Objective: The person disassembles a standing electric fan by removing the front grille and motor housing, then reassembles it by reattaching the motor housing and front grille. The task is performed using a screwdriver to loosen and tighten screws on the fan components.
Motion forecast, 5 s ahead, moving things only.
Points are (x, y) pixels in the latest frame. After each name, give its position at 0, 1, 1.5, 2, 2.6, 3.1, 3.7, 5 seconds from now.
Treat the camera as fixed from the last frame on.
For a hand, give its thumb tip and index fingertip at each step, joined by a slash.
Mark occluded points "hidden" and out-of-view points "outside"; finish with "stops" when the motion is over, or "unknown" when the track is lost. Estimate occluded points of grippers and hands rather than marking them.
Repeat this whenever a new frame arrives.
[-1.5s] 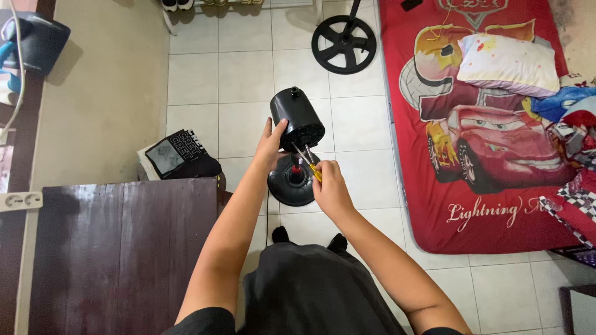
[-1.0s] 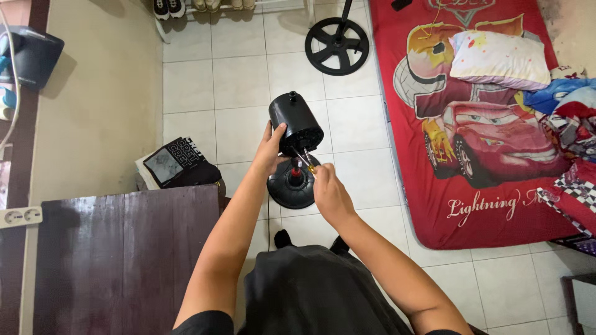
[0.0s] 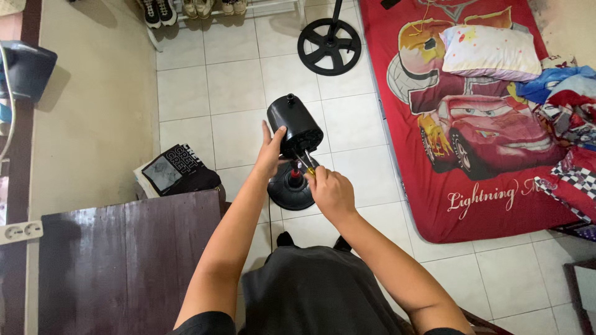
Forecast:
yellow-handled screwdriver: (309, 169) (304, 169) (310, 165) (311, 164) (313, 164) (316, 164) stops
left hand: (283, 127)/(262, 122) (290, 138)/(256, 108) (290, 136)/(258, 110) (292, 136)/(258, 111) (292, 136)/(258, 113) (293, 136)/(258, 115) (292, 136)/(256, 114) (290, 139)/(253, 116)
right hand: (307, 177)/(319, 176) (304, 179)/(309, 181) (309, 171)/(314, 173) (312, 169)/(315, 171) (312, 171)/(320, 171) (316, 169)/(321, 164) (316, 169)/(322, 168) (320, 156)/(320, 167)

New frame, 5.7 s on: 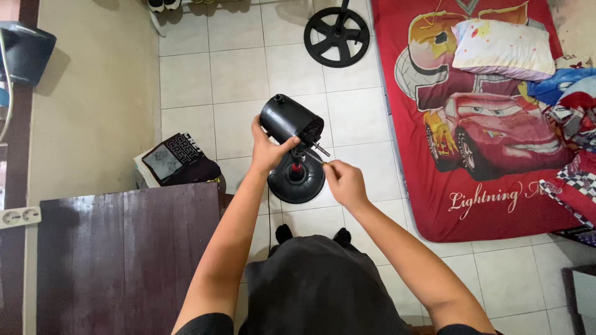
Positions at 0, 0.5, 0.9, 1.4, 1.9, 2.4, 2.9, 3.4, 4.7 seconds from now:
yellow-handled screwdriver: (324, 164) (323, 166) (320, 166) (325, 164) (324, 166) (336, 170) (345, 152) stops
left hand: (298, 139)/(261, 114) (299, 141)/(260, 109) (299, 142)/(260, 112) (302, 140)/(265, 110) (303, 142)/(266, 110) (300, 146)/(269, 103) stops
right hand: (325, 165)/(327, 167) (320, 172)/(331, 175) (325, 164)/(326, 179) (323, 170)/(332, 173) (320, 167)/(329, 177) (338, 172)/(341, 177) (347, 159)/(347, 150) stops

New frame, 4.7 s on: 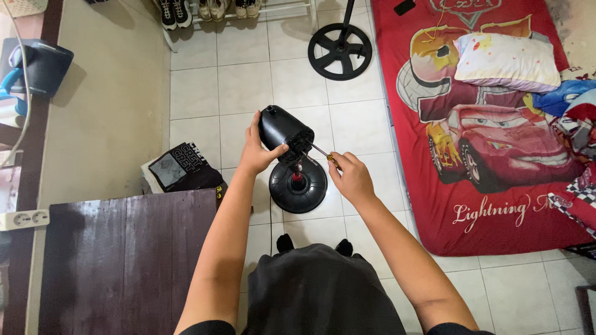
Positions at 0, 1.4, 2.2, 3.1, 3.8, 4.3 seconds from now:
yellow-handled screwdriver: (329, 157) (329, 157) (327, 157) (328, 156) (345, 184) (268, 296)
black standing fan motor head: (286, 131) (285, 132) (285, 134) (285, 136) (298, 187) (298, 187)
left hand: (287, 149)/(256, 111) (286, 150)/(255, 112) (285, 156)/(257, 114) (286, 159)/(256, 118) (283, 200)/(263, 188) outside
right hand: (329, 162)/(331, 154) (329, 162)/(331, 152) (327, 160)/(328, 165) (324, 154)/(332, 169) (348, 194)/(347, 190) (277, 302)/(276, 296)

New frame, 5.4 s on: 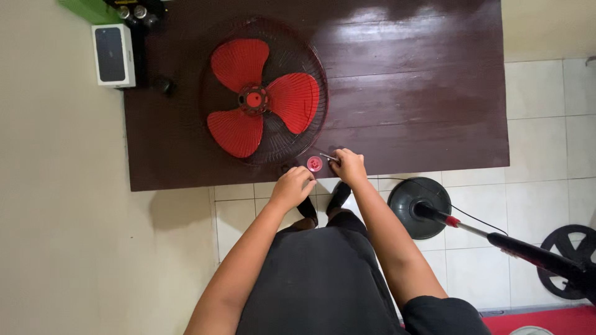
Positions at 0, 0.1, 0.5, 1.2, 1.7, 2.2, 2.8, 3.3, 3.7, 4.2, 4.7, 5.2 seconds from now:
yellow-handled screwdriver: (333, 159) (334, 159) (372, 192) (451, 329) outside outside outside outside outside outside outside outside
left hand: (315, 183)/(311, 180) (315, 183)/(311, 180) (356, 199)/(357, 189) (439, 315)/(446, 314) (492, 327)/(492, 326) (526, 328)/(528, 331) (533, 322)/(533, 328) (540, 317)/(534, 321) (542, 316)/(538, 317) (540, 314)/(530, 312) (545, 314)/(528, 308) (550, 316)/(532, 311)
right hand: (331, 162)/(334, 158) (333, 163)/(335, 160) (356, 193)/(356, 193) (446, 323)/(446, 318) outside outside outside outside outside outside outside outside

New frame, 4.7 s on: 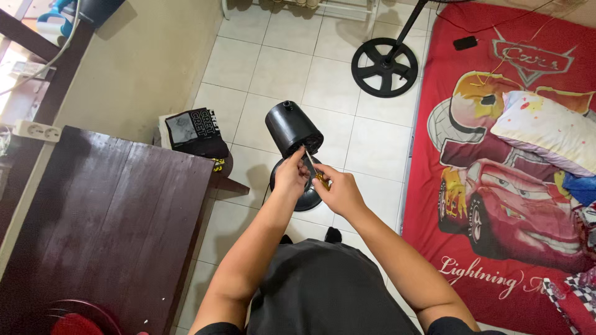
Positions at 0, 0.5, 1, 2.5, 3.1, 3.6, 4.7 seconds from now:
yellow-handled screwdriver: (318, 174) (317, 174) (317, 170) (309, 162) stops
left hand: (301, 148)/(296, 158) (300, 147)/(295, 158) (298, 149)/(296, 156) (286, 141)/(262, 107) stops

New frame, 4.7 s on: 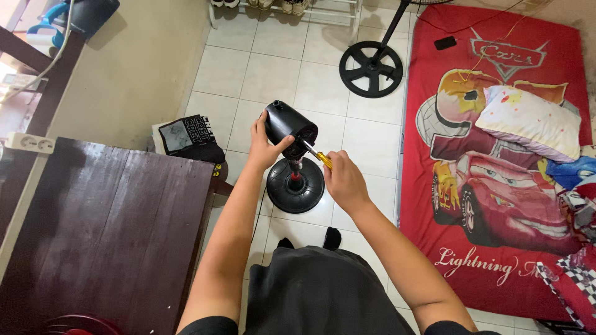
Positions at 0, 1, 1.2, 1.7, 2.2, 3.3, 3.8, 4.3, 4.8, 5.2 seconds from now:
yellow-handled screwdriver: (319, 155) (321, 150) (320, 152) (319, 155) (322, 157) (325, 156) (326, 152) (334, 152) stops
left hand: (292, 139)/(263, 110) (291, 139)/(261, 109) (290, 139)/(260, 110) (293, 142)/(262, 111) (294, 149)/(265, 112) stops
right hand: (323, 167)/(330, 156) (324, 155)/(332, 153) (323, 161)/(330, 155) (319, 164)/(326, 161) (321, 159)/(330, 165) (328, 152)/(330, 164) (321, 156)/(333, 165) (330, 157)/(339, 165) stops

